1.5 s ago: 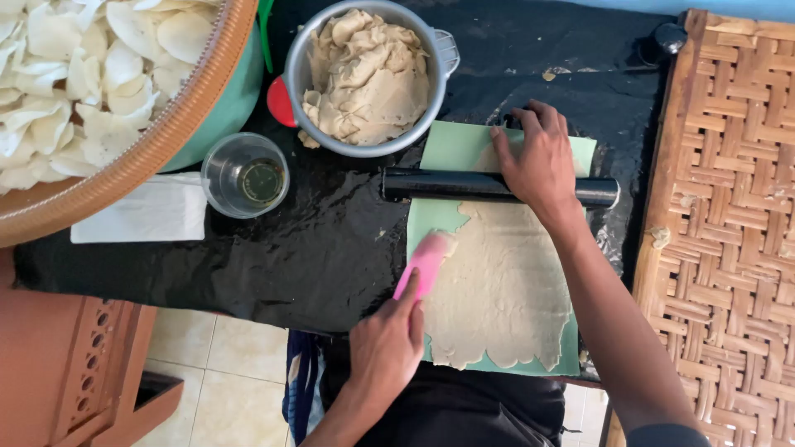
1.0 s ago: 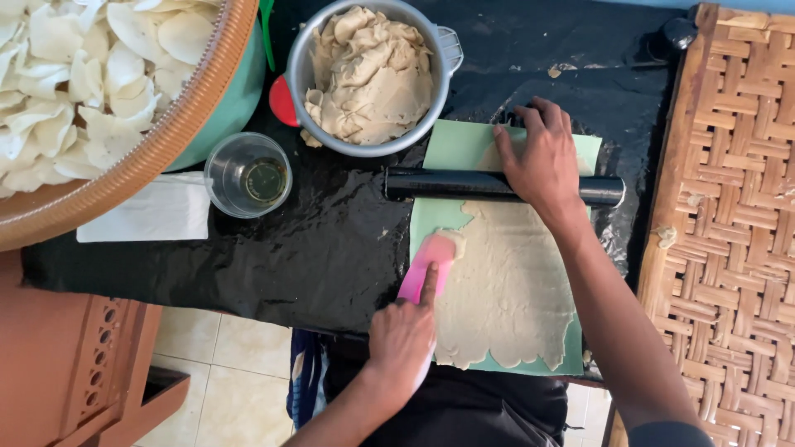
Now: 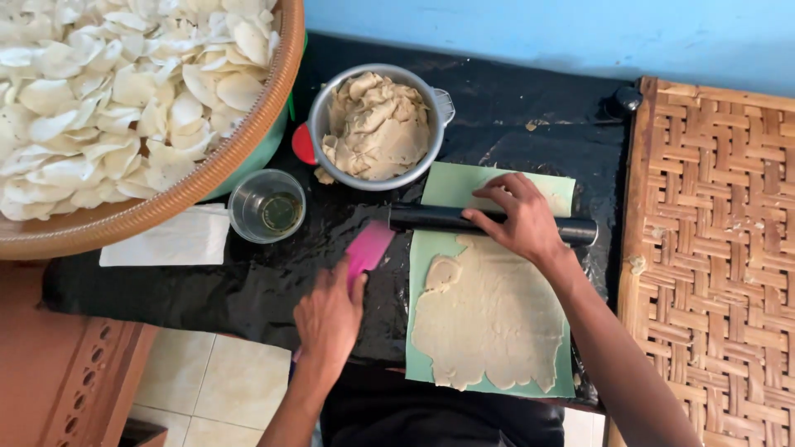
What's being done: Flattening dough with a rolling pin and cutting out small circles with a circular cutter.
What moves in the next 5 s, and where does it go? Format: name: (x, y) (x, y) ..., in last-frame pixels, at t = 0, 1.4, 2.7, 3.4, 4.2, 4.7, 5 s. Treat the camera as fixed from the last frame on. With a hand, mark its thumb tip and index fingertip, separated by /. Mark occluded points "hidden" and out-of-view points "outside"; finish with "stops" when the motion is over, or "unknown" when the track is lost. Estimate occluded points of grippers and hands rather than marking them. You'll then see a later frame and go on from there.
pink spatula: (354, 266) (340, 275) stops
black rolling pin: (493, 223) (492, 298) (491, 245) (484, 310) (490, 298) (491, 273) (487, 296)
left hand: (362, 278)/(346, 258) (455, 314)/(459, 278) (474, 264)/(470, 228) (447, 332)/(471, 290) (474, 312)/(456, 265) (480, 263)/(461, 212) (455, 313)/(460, 280)
right hand: (469, 213)/(479, 195) (527, 322)/(526, 282) (545, 206)/(554, 191) (519, 325)/(538, 282) (524, 305)/(539, 265) (523, 251)/(542, 211) (541, 256)/(562, 219)

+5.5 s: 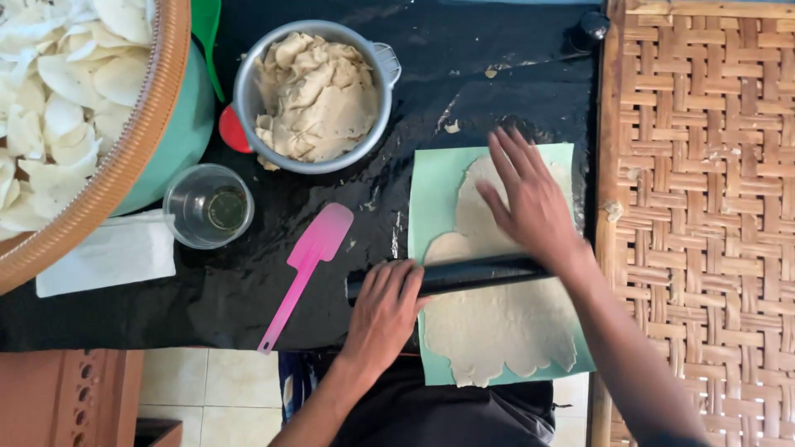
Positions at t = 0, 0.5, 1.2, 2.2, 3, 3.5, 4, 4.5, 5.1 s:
black rolling pin: (461, 274) (449, 263) (447, 211) (458, 231) (461, 213) (461, 177) (464, 156) (462, 196) (462, 153)
left hand: (428, 299)/(420, 267) (427, 295)/(412, 251) (428, 163)/(401, 123) (436, 252)/(420, 207) (445, 230)/(426, 183) (441, 164)/(423, 120) (443, 180)/(441, 138) (446, 222)/(432, 184) (451, 129)/(420, 82)
right hand: (481, 184)/(491, 144) (483, 279)/(491, 240) (466, 152)/(487, 111) (483, 238)/(494, 199) (481, 197)/(502, 151) (475, 153)/(493, 107) (503, 62)/(506, 55) (491, 196)/(503, 166) (486, 110)/(499, 72)

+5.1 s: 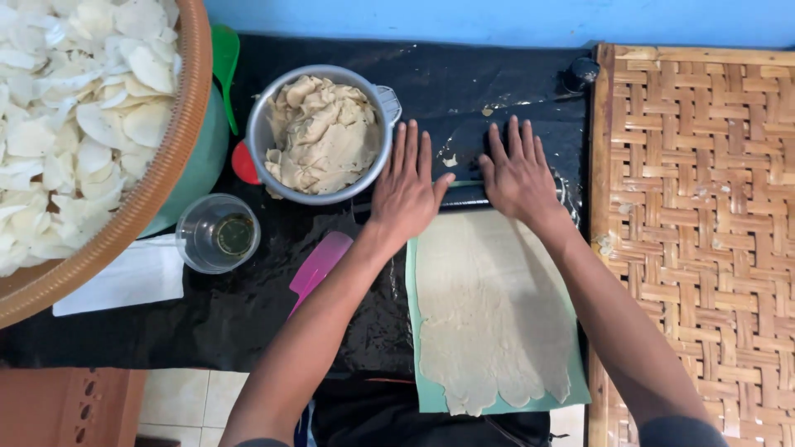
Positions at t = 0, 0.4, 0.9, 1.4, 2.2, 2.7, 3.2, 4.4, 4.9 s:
black rolling pin: (461, 197) (464, 185) (384, 183) (378, 189) stops
small black circular cutter: (584, 72) (584, 72) (584, 72) (584, 72) (555, 151) (568, 188) (481, 241) (444, 195) (471, 206)
left hand: (451, 175)/(422, 133) (431, 207)/(423, 167) (378, 226)/(354, 214) (417, 278)/(407, 256) (437, 188)/(421, 161) (420, 189)/(420, 170) (423, 192)/(428, 172) (422, 204)/(430, 180) (423, 203)/(432, 178)
right hand: (483, 158)/(495, 124) (522, 100)/(519, 90) (508, 172)/(506, 166) (551, 114)/(557, 89) (549, 143)/(576, 135) (549, 182)/(579, 165) (479, 238)/(501, 206) (435, 216)/(457, 205) (476, 216)/(500, 192)

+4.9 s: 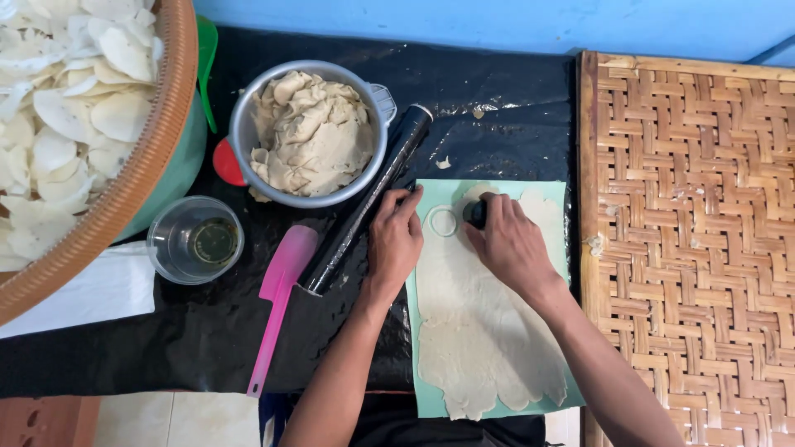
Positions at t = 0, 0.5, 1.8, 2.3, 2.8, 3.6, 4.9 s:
small black circular cutter: (477, 214) (465, 202) (494, 200) (485, 222) (430, 235) (448, 241) (429, 274)
right hand: (466, 226)/(489, 201) (452, 216)/(478, 208) (480, 207)/(508, 204) (473, 231)/(499, 211) (419, 254)/(443, 243) (437, 249)/(460, 231) (422, 291)/(444, 270)

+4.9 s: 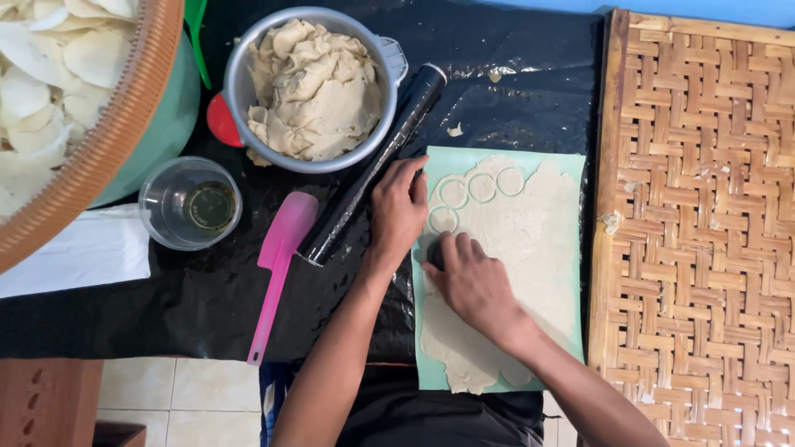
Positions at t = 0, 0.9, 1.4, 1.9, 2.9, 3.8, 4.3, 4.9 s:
small black circular cutter: (440, 252) (474, 219) (504, 212) (505, 212) (545, 214) (534, 209) (560, 206) (538, 191)
left hand: (421, 175)/(425, 156) (427, 175)/(428, 157) (427, 179)/(426, 157) (431, 179)/(430, 160) (432, 181)/(431, 160) (433, 182)/(430, 173) (417, 188)/(414, 185) (418, 189)/(415, 187)
right hand: (428, 264)/(452, 244) (455, 229)/(483, 220) (484, 220)/(512, 208) (484, 218)/(516, 213) (530, 219)/(561, 201) (521, 212)/(550, 206) (546, 211)/(579, 197) (524, 193)/(555, 187)

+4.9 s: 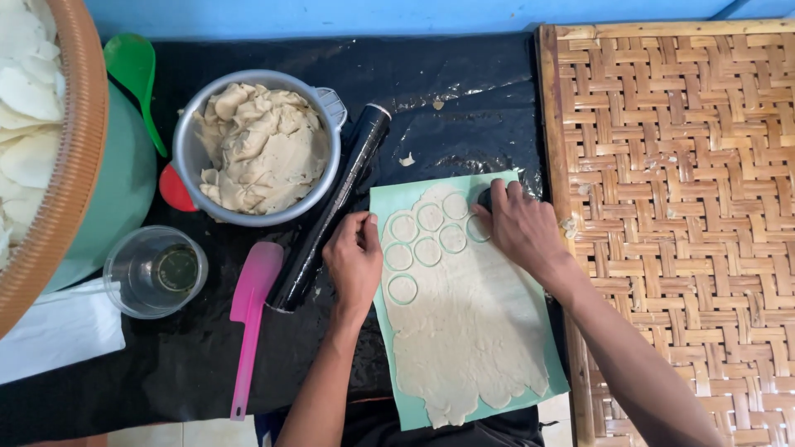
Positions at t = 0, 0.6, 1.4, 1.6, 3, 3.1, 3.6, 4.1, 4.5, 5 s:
small black circular cutter: (489, 200) (558, 191) (439, 239) (436, 233) (474, 236) (470, 234) (466, 231) (497, 231) (514, 239) (492, 233)
green mat with flattened dough: (465, 296) (464, 296) (469, 257) (469, 257) (469, 257) (469, 257) (469, 257) (469, 257) (469, 257) (461, 269)
left hand: (372, 218)/(370, 217) (372, 216)/(372, 211) (383, 265)/(381, 246) (381, 265)/(380, 246) (391, 266)/(381, 242) (391, 266)/(381, 242) (391, 266)/(383, 243) (395, 255)/(384, 249) (387, 249)/(383, 250) (371, 259)/(370, 248)
right hand: (475, 204)/(504, 193) (541, 189)/(552, 188) (425, 253)/(446, 224) (424, 247)/(444, 225) (461, 248)/(485, 225) (459, 246)/(481, 223) (449, 240)/(477, 231) (480, 235)/(505, 227) (500, 239)/(525, 231) (478, 244)/(504, 220)

